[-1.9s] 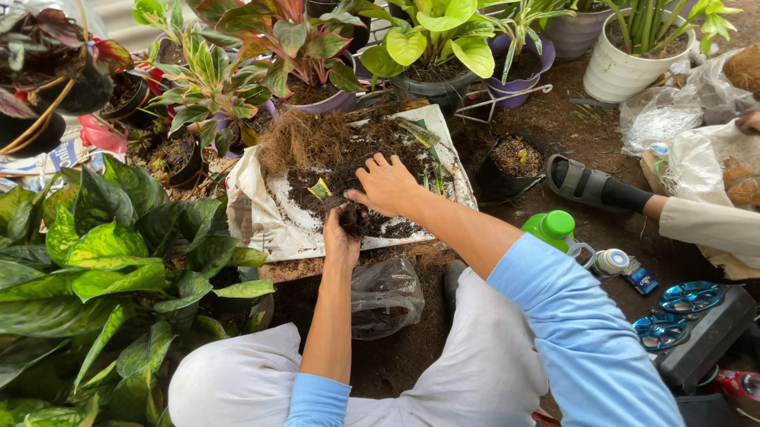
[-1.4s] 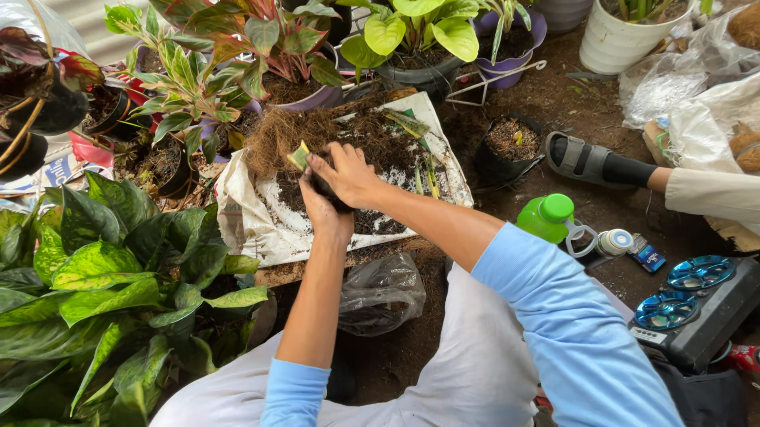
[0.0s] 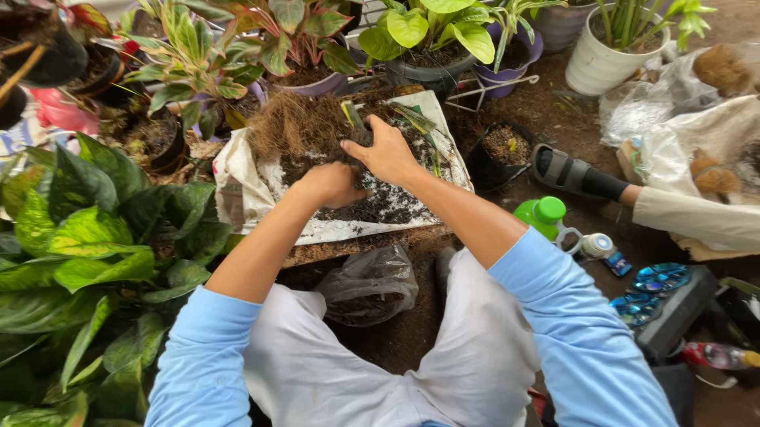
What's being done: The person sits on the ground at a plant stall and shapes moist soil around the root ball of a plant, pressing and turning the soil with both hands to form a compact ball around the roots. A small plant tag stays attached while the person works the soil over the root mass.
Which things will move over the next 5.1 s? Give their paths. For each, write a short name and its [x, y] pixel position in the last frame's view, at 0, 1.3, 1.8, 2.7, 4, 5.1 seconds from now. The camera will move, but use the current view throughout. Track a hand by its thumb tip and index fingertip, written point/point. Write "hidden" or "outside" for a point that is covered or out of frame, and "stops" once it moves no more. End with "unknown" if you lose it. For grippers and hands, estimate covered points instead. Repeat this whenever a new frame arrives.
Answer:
plant cutting with soil root ball: [361, 134] [372, 165] [400, 130] [364, 133] [333, 140] [341, 133]
left hand: [365, 196]/[349, 185] [351, 197]/[345, 196] [373, 176]/[363, 181] [367, 189]/[357, 174] [351, 173]/[337, 174] [332, 127]/[328, 126]
right hand: [343, 146]/[362, 139] [366, 154]/[364, 155] [394, 118]/[390, 121] [350, 147]/[368, 135] [331, 144]/[337, 138] [332, 148]/[336, 138]

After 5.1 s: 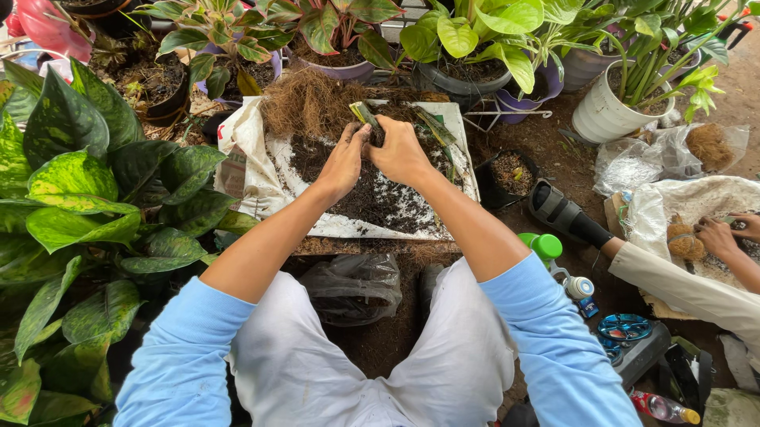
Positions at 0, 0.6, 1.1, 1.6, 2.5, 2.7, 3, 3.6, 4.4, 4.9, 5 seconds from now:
plant cutting with soil root ball: [373, 129] [372, 137] [371, 134] [372, 135] [368, 137] [361, 138] [338, 128] [359, 169] [347, 155] [349, 161] [350, 161]
left hand: [367, 121]/[358, 118] [371, 126]/[370, 130] [375, 134]/[370, 129] [376, 131]/[370, 129] [375, 132]/[358, 125] [365, 127]/[349, 122] [356, 134]/[339, 117] [361, 183]/[358, 162] [354, 168]/[345, 145] [356, 174]/[351, 148] [357, 176]/[351, 153]
right hand: [362, 143]/[367, 133] [368, 148]/[371, 137] [372, 148]/[373, 137] [371, 152]/[372, 134] [360, 163]/[376, 120] [353, 170]/[363, 125] [367, 158]/[364, 139] [372, 209]/[374, 183] [371, 209]/[359, 189] stops

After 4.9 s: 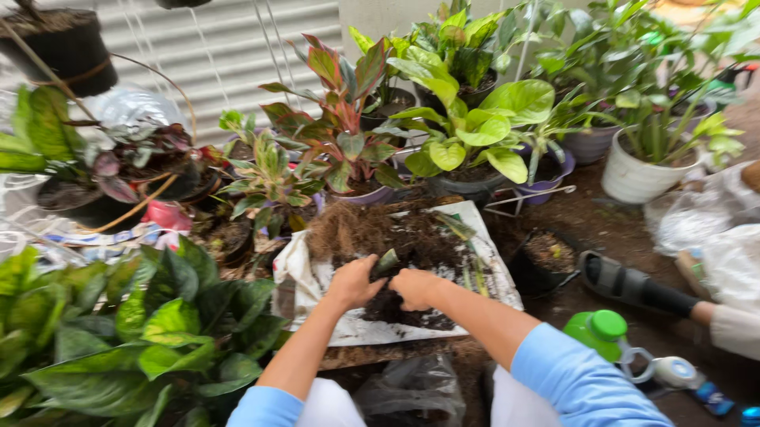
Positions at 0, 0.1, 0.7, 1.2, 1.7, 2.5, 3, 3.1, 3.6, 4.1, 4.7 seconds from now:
plant cutting with soil root ball: [376, 270] [377, 270] [377, 269] [381, 281] [372, 277] [381, 264] [381, 266] [381, 265] [381, 262] [372, 249] [385, 234]
left hand: [385, 281]/[377, 259] [385, 282]/[377, 263] [391, 276]/[376, 257] [382, 293]/[374, 280] [367, 287]/[363, 276] [370, 243]/[377, 263] [372, 245]/[375, 269] [371, 245]/[373, 268] [374, 249]/[374, 271] [356, 235]/[357, 237] [373, 232]/[378, 225]
right hand: [405, 308]/[396, 292] [404, 312]/[395, 296] [403, 309]/[402, 296] [400, 311]/[392, 292] [400, 304]/[392, 291] [378, 273]/[376, 264] [378, 276]/[379, 266] [380, 273]/[378, 264] [376, 273]/[383, 264] [374, 250]/[387, 255] [388, 221]/[380, 223]

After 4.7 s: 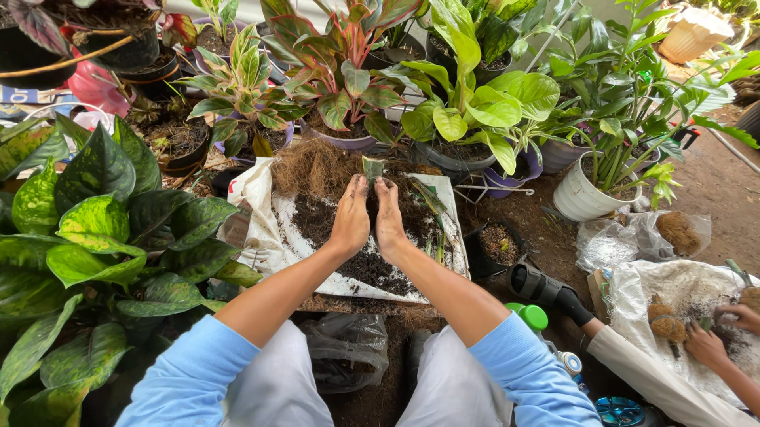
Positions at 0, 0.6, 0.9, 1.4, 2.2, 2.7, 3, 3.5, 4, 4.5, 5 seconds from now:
plant cutting with soil root ball: [372, 187] [377, 193] [373, 198] [370, 201] [369, 201] [368, 202] [366, 198] [372, 199] [368, 203] [360, 202] [369, 211]
left hand: [361, 181]/[363, 175] [357, 195]/[356, 177] [361, 198]/[359, 187] [367, 200]/[360, 183] [374, 200]/[363, 190] [371, 198]/[359, 188] [367, 196]/[357, 185] [364, 191]/[360, 187] [364, 195]/[367, 192] [354, 194]/[355, 190] [364, 199]/[367, 191]
right hand: [382, 175]/[369, 174] [363, 201]/[366, 192] [361, 208]/[366, 192] [362, 211]/[364, 194] [360, 220]/[371, 195] [364, 217]/[364, 199] [367, 211]/[368, 195] [360, 214]/[370, 198] [362, 219]/[363, 207] [363, 210]/[362, 205] [357, 226]/[360, 220]

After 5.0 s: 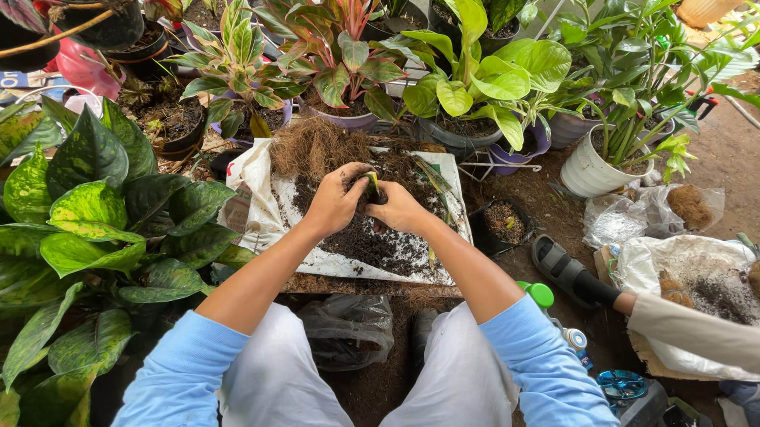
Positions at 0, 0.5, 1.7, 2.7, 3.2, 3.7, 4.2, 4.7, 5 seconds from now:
plant cutting with soil root ball: [370, 191] [366, 183] [366, 185] [363, 186] [376, 174] [378, 177] [375, 177] [376, 175] [358, 183]
left hand: [365, 180]/[368, 171] [363, 179]/[356, 169] [366, 174]/[363, 171] [366, 175]/[355, 169] [348, 162]/[353, 168] [351, 165]/[359, 171] [352, 166]/[353, 166] [361, 172]/[362, 173] [366, 181]/[363, 174]
right hand: [359, 207]/[361, 201] [361, 200]/[368, 185] [381, 173]/[383, 189] [358, 195]/[362, 180] [366, 177]/[370, 184] [365, 191]/[365, 178] [363, 186]/[365, 176] [363, 185]/[371, 170] [351, 205]/[355, 170]

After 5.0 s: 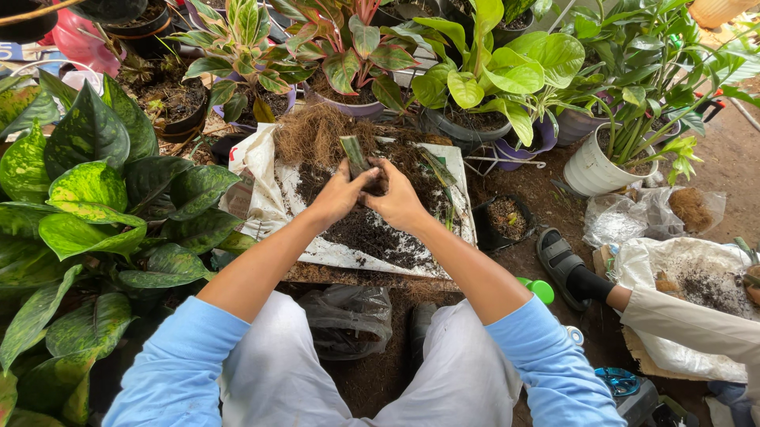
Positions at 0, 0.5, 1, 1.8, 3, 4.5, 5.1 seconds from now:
plant cutting with soil root ball: [365, 173] [338, 169] [339, 170] [352, 179] [349, 174] [331, 170] [341, 174]
left hand: [373, 172]/[370, 164] [353, 178]/[342, 164] [354, 178]/[342, 183] [371, 187]/[362, 180] [365, 180]/[362, 169] [348, 154]/[341, 175] [365, 161]/[359, 169]
right hand: [357, 195]/[363, 160] [364, 223]/[374, 187] [349, 237]/[350, 199] [394, 254]/[386, 242] [367, 182]/[367, 176] [361, 190]/[361, 164] [360, 199]/[363, 189]

